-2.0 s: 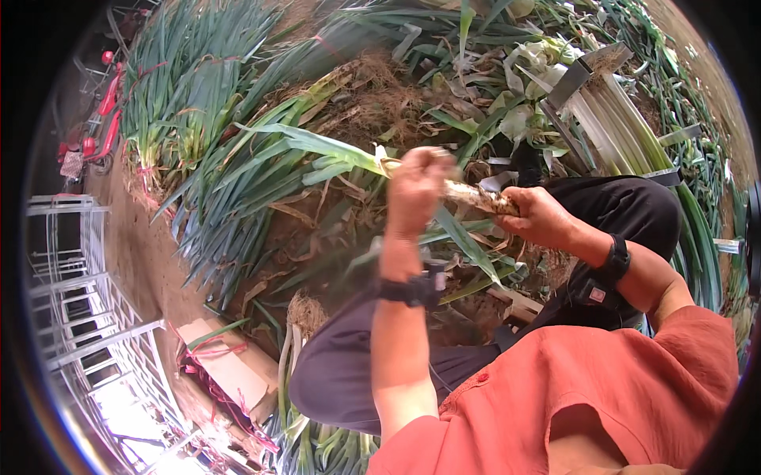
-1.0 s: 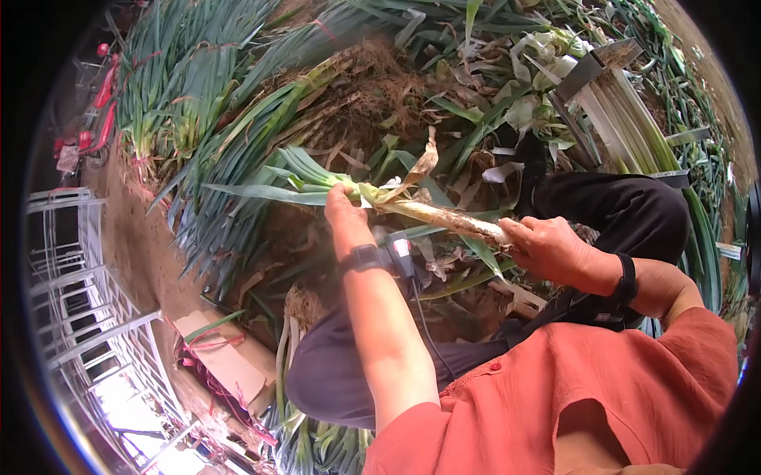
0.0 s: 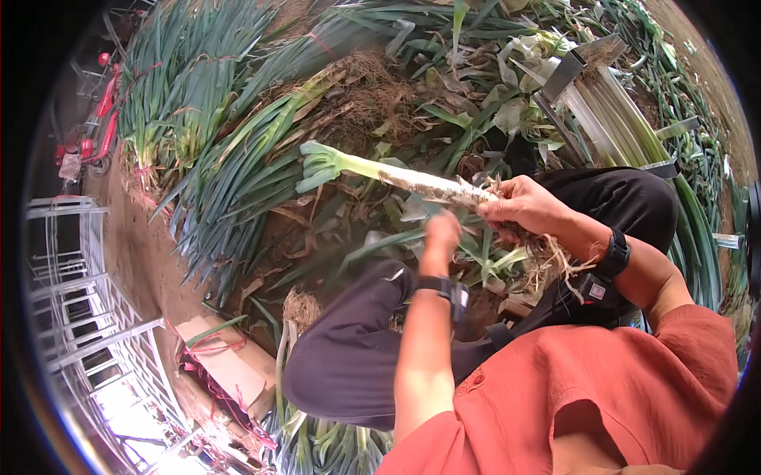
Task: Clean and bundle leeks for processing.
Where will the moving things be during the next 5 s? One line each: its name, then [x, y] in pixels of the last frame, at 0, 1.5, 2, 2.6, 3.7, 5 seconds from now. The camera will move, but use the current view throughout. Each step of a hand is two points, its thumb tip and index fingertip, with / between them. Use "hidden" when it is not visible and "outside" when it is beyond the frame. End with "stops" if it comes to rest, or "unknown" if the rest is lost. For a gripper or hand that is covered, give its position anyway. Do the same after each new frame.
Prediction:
long thick leek: [398, 177] [405, 192] [289, 161] [234, 232] [247, 255] [241, 259]
left hand: [442, 209]/[452, 213] [360, 182]/[381, 185] [226, 125]/[231, 141] [172, 230]/[180, 241] [173, 243]/[184, 261] [158, 260]/[169, 277]
right hand: [480, 210]/[489, 218] [496, 229]/[498, 212] [451, 195]/[449, 130] [381, 109]/[387, 142] [388, 227]/[388, 201] [394, 201]/[393, 198]

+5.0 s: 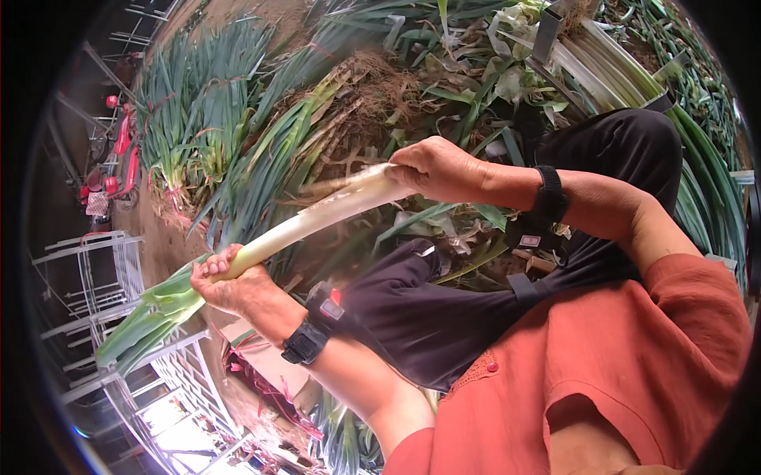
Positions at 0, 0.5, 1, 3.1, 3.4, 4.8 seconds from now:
long thick leek: [268, 245] [260, 260] [259, 248] outside outside [644, 136]
left hand: [195, 260]/[206, 273] [177, 298]/[192, 300] [190, 257]/[208, 271] [383, 111]/[330, 74] [361, 122]/[354, 81] [406, 195]/[395, 180]
right hand: [393, 174]/[393, 173] [394, 182]/[404, 196] [391, 178]/[385, 177] outside unknown

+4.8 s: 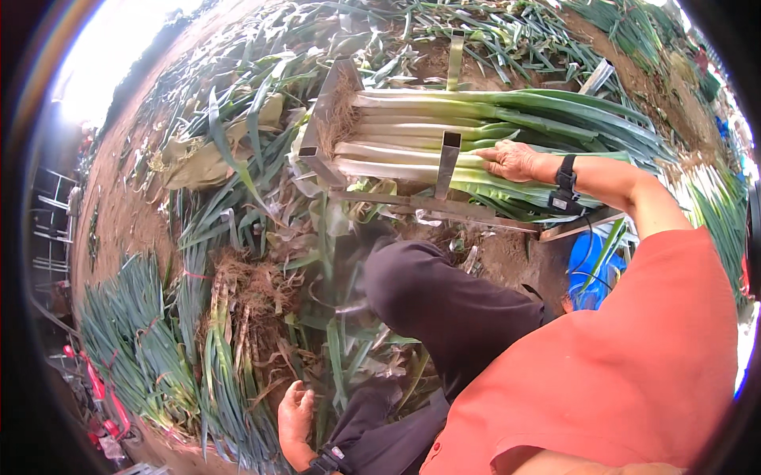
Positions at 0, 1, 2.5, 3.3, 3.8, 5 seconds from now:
long thick leek: [476, 160] [584, 198] hidden hidden hidden hidden
peeled leek with white stalk: hidden [695, 306] [635, 265] [661, 290] [704, 140] [457, 151]
left hand: [313, 393]/[301, 382] [346, 269]/[343, 252] [501, 197]/[487, 194] [376, 177]/[367, 173] [369, 162]/[360, 144] [403, 136]/[394, 123]
right hand: [487, 165]/[479, 153] [562, 297]/[540, 306] [627, 278]/[631, 272] [656, 302]/[660, 298] [698, 148]/[696, 121] [470, 152]/[462, 136]

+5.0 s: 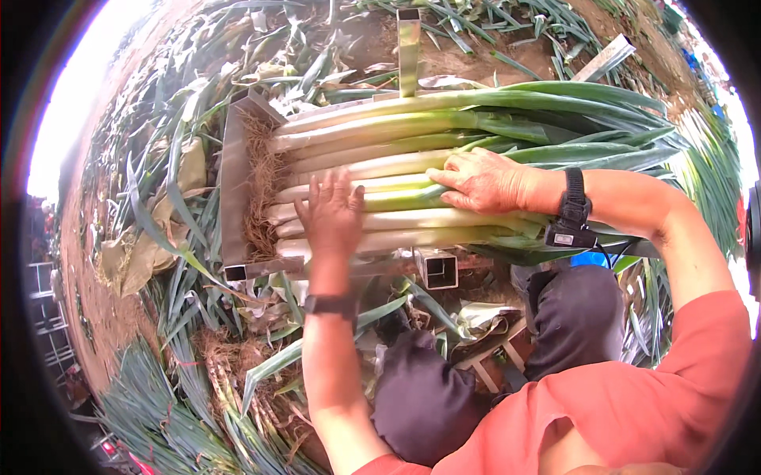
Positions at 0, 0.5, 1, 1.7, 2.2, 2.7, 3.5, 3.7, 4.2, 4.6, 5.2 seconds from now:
peeled leek with white stalk: [434, 194] [431, 182] [422, 179] stops
peeled leek with long roots: [649, 245] [649, 245] [649, 245] [649, 245] [649, 245] [649, 245] [636, 241] [636, 249] [678, 263] [712, 317] [658, 379]
slender peeled leek: [593, 249] [593, 249] [593, 249] [593, 249] [593, 249] [593, 249] [582, 236] [587, 250] [621, 255] [641, 247] [637, 241]
left hand: [356, 188]/[339, 168] [348, 189]/[335, 170] [330, 189]/[324, 165] [268, 185]/[246, 159] [747, 201]/[734, 198] [697, 265]/[683, 257] [675, 264]/[662, 257] [675, 265]/[665, 260] [679, 284]/[672, 275] [744, 293]/[734, 268] [741, 320]/[732, 258]
right hand: [454, 199]/[438, 171] [563, 193]/[539, 149] [694, 200]/[684, 173] unknown

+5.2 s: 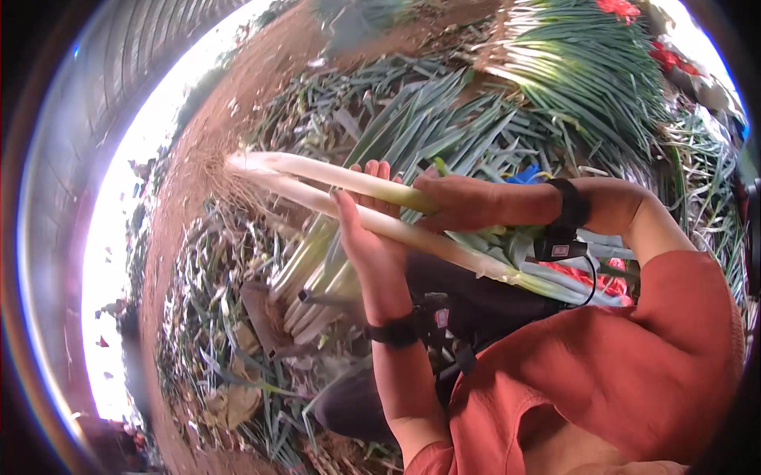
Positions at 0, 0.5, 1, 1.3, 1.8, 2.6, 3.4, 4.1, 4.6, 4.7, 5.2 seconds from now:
peeled leek with long roots: [446, 249] [458, 260] [443, 236] [446, 207] [337, 161] [334, 238] [323, 243] hidden hidden hidden hidden
slender peeled leek: [410, 197] [418, 213] [538, 43] hidden hidden hidden hidden hidden hidden hidden hidden
left hand: [330, 196]/[355, 166] [334, 235]/[347, 213] [307, 231]/[321, 221] [294, 234]/[304, 223] [273, 234]/[286, 232] [301, 297]/[294, 292] [271, 433]/[262, 427] outside outside outside outside
right hand: [423, 229]/[423, 199] [446, 224]/[441, 209] [475, 141]/[467, 120] [491, 227]/[469, 203] [388, 120]/[354, 122] [360, 218]/[343, 224] [340, 200]/[323, 206] [280, 448]/[277, 444] [319, 469]/[310, 468] [323, 468]/[312, 470] [350, 465]/[344, 459]

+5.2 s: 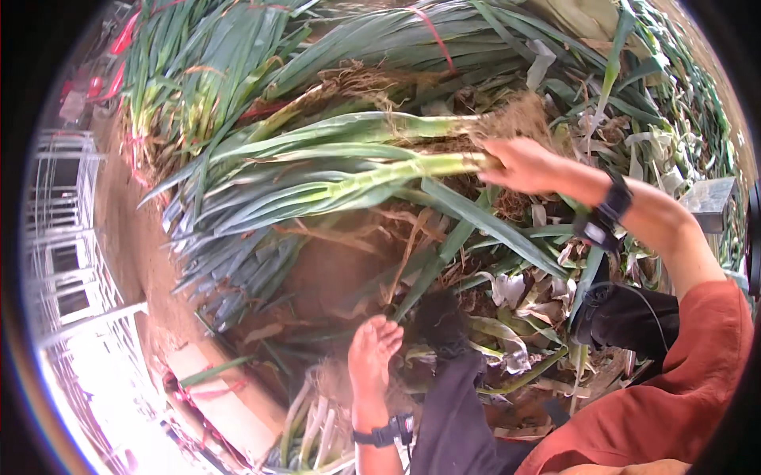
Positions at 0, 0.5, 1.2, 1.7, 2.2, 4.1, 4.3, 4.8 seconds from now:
leek with fanned leaves and muddy roots: [386, 173] [375, 283] [409, 254] [424, 235] [410, 258] [407, 239] [430, 217] [398, 266]
unpeeled leek with bushy roots: [392, 126] [443, 290] stops
left hand: [367, 326]/[381, 318] [355, 295]/[347, 272] [408, 257]/[403, 245] [462, 297]/[461, 296] [391, 251]/[399, 237] [416, 290]/[416, 290] [489, 349]/[489, 338] [367, 252]/[391, 234]
right hand: [483, 178]/[497, 166] [505, 350]/[499, 315] [487, 340]/[493, 311] [518, 301]/[492, 309] [515, 337]/[503, 346] [507, 293]/[493, 307] [515, 274]/[498, 286] [487, 333]/[475, 339]

